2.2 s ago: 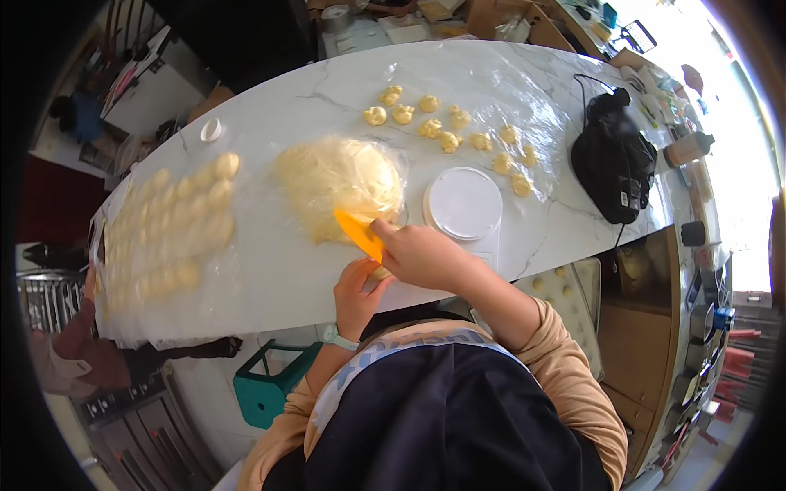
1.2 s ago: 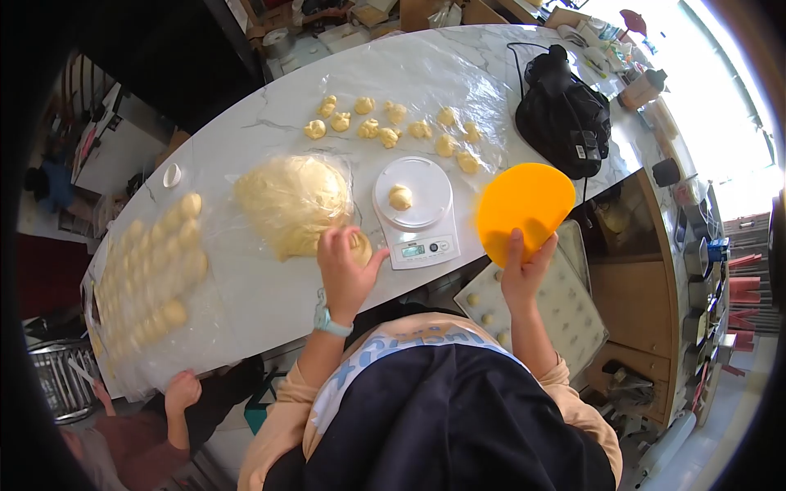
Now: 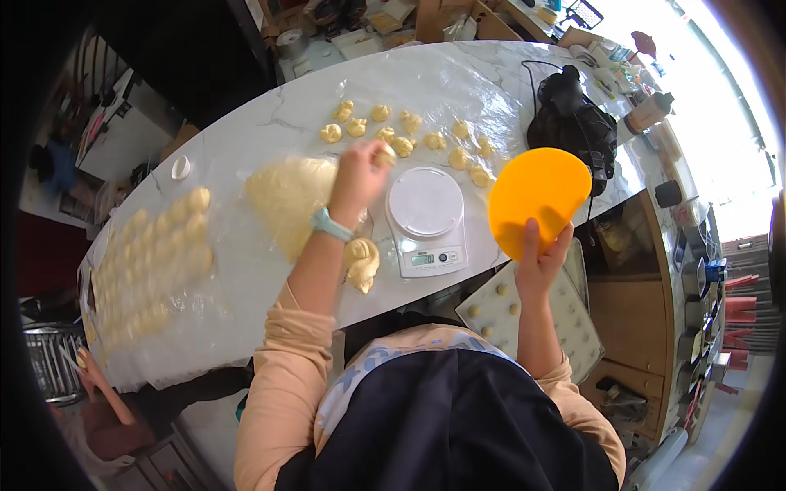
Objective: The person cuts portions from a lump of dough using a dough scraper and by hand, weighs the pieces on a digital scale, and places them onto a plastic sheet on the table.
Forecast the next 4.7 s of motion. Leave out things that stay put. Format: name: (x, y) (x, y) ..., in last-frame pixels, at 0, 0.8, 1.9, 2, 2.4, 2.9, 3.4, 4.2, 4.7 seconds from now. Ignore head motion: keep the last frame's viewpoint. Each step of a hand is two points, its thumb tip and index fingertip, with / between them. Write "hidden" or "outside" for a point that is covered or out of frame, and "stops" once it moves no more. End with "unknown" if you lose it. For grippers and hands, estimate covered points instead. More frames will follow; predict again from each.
orange dough scraper: (539, 201) (350, 252) (340, 286) (363, 285) (507, 216) (534, 227) (552, 222) (345, 263) (466, 216)
small dough lump: (361, 263) (357, 278) (358, 257) (358, 257) (358, 257) (358, 257) (363, 258) stops
small dough piece: (384, 156) (353, 149) stops
small dough piece: hidden hidden (340, 306) (339, 298) (411, 205) stops
left hand: (387, 163)/(384, 145) (368, 283)/(351, 275) (345, 303)/(336, 298) (334, 289)/(333, 287) (418, 225)/(402, 194) (356, 284)/(349, 277) (364, 285)/(355, 270) (354, 296)/(346, 292) (392, 258)/(394, 244)
right hand: (533, 224)/(547, 210) (378, 268)/(374, 247) (366, 314)/(360, 296) (383, 310)/(383, 287) (500, 243)/(515, 228) (526, 249)/(540, 239) (545, 243)/(559, 234) (371, 285)/(371, 266) (471, 243)/(484, 223)

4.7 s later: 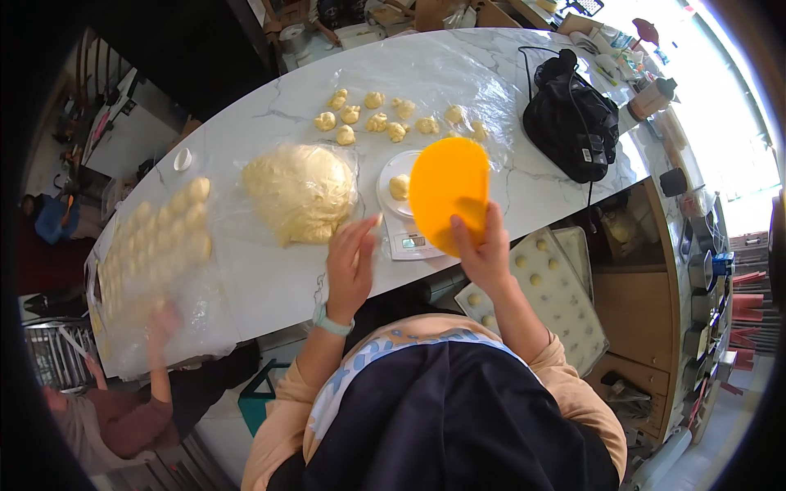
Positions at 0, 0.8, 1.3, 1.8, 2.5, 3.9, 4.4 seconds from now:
orange dough scraper: (450, 194) (516, 185) (520, 188) (329, 262) (473, 200) (561, 205) (326, 229)
small dough lump: (354, 238) (354, 238) (354, 238) (354, 238) (354, 238) (354, 238) (348, 253)
small dough piece: (400, 187) (406, 190) (374, 149) stops
left hand: (375, 237)/(378, 224) (425, 197)/(423, 177) (392, 240)/(385, 232) (353, 286)/(348, 281) (403, 217)/(405, 203) (365, 149)/(369, 128) (353, 266)/(339, 255)
right hand: (455, 221)/(469, 201) (518, 194)/(527, 187) (520, 200)/(528, 192) (357, 288)/(355, 266) (473, 224)/(486, 208) (559, 224)/(570, 214) (356, 241)/(350, 222)

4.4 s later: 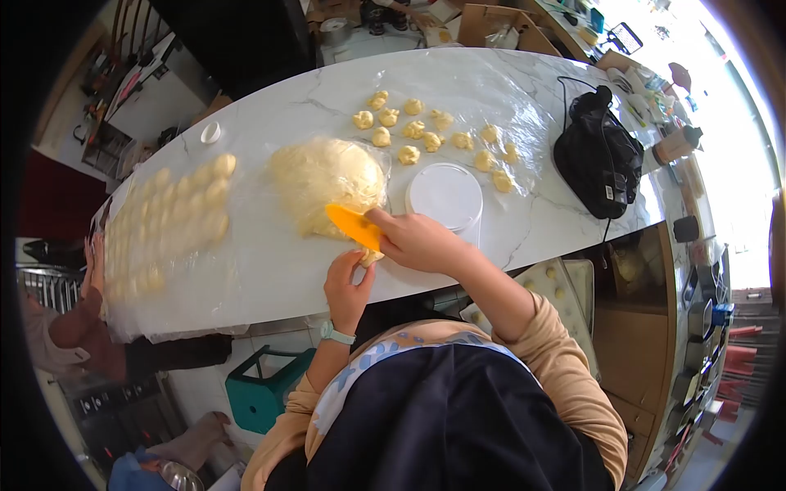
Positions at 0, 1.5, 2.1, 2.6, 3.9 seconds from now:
orange dough scraper: (355, 227) (536, 218) (382, 242) (364, 254) hidden
left hand: (372, 267)/(361, 254) (377, 265)/(362, 243) (367, 284)/(356, 264) (355, 277)/(349, 268) (399, 265)/(384, 235)
right hand: (383, 244)/(380, 224) (536, 239)/(550, 226) (402, 265)/(404, 239) (386, 279)/(385, 257) unknown

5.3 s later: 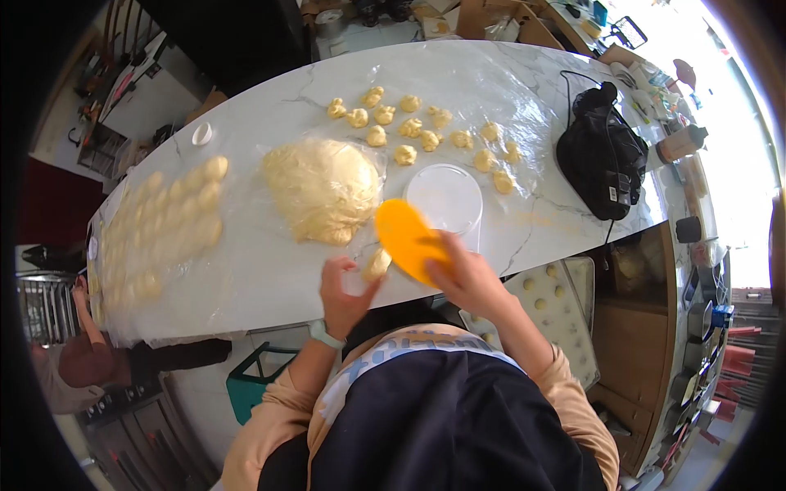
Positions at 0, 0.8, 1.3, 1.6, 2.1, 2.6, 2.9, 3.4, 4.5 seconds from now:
orange dough scraper: (410, 241) (511, 210) (562, 223) (420, 223) (356, 266) (539, 225) (559, 228) (546, 205) (543, 203)
small dough piece: hidden (433, 204) (437, 201) (437, 201) (437, 201) (437, 201) (437, 201) (438, 200) (353, 87)
left hand: (371, 269)/(355, 262) (441, 217)/(438, 195) (374, 274)/(360, 269) (368, 277)/(363, 271) (367, 286)/(361, 280) (427, 210)/(434, 197) (391, 229)/(395, 216) (441, 202)/(442, 184) (390, 262)/(395, 245)
right hand: (432, 266)/(432, 236) (508, 234)/(530, 218) (558, 243)/(574, 231) (435, 258)/(437, 231) (384, 289)/(381, 269) (533, 246)/(549, 235) (555, 243)/(570, 237) (545, 216)/(556, 210) (542, 214)/(551, 207)

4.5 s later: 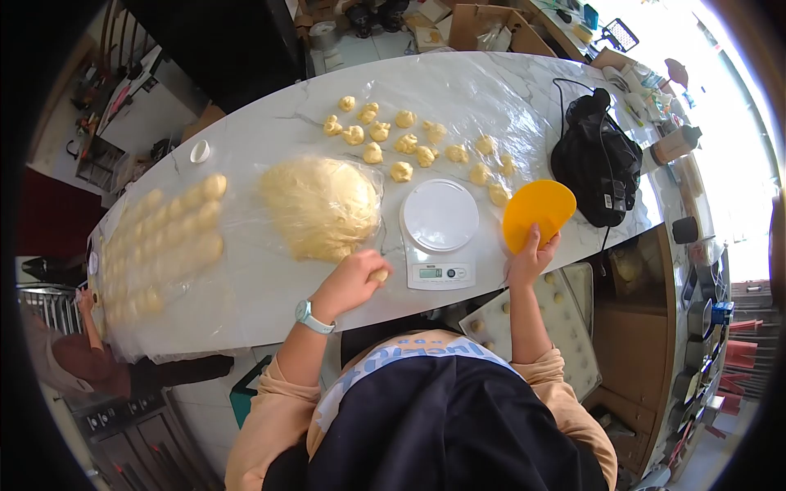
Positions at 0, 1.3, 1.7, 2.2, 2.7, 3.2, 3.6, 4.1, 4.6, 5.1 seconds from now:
orange dough scraper: (538, 215) (537, 216) (535, 215) (540, 216) (541, 214) (548, 219) (547, 219) (545, 219) (551, 219) (307, 304)
small dough lump: (379, 274) (437, 218) (437, 218) (328, 94) (321, 104) (315, 113) stops
clear plastic sheet: (451, 118) (451, 118) (451, 118) (451, 118) (451, 118) (453, 117) (440, 114) (419, 122) stops
left hand: (389, 279)/(393, 262) (319, 238)/(329, 255) (391, 187)/(392, 170) (335, 97)/(331, 84) (337, 88)/(343, 62) (391, 110)/(397, 104) (350, 83)/(359, 81) (336, 133)/(345, 126) (303, 196)/(305, 191) (269, 190)/(279, 199)

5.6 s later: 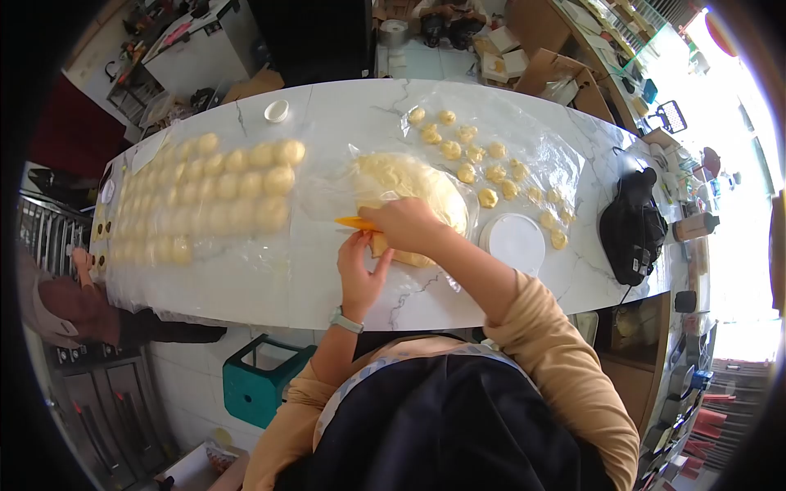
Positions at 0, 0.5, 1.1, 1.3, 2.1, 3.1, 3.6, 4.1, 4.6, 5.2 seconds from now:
orange dough scraper: (357, 223) (399, 236) (440, 256) (515, 268) (455, 278) (570, 299) (606, 322) (600, 296) (412, 272) (561, 306)
long dough strip: hidden (420, 262) (426, 282) (418, 314) (417, 299) (435, 291) (444, 287) (477, 290) (488, 311) (488, 311)
left hand: (384, 244)/(371, 239) (426, 278)/(411, 257) (423, 302)/(423, 289) (421, 322)/(425, 305) (416, 314)/(409, 294) (518, 261)/(513, 233) (434, 311)/(425, 289) (446, 295)/(440, 275) (411, 312)/(408, 305) (508, 262)/(508, 240)
right hand: (384, 234)/(371, 220) (426, 248)/(411, 232) (458, 278)/(460, 258) (515, 285)/(526, 272) (464, 303)/(474, 282) (563, 311)/(576, 304) (602, 329)/(610, 326) (593, 308)/(603, 302) (426, 301)/(433, 281) (552, 319)/(566, 314)

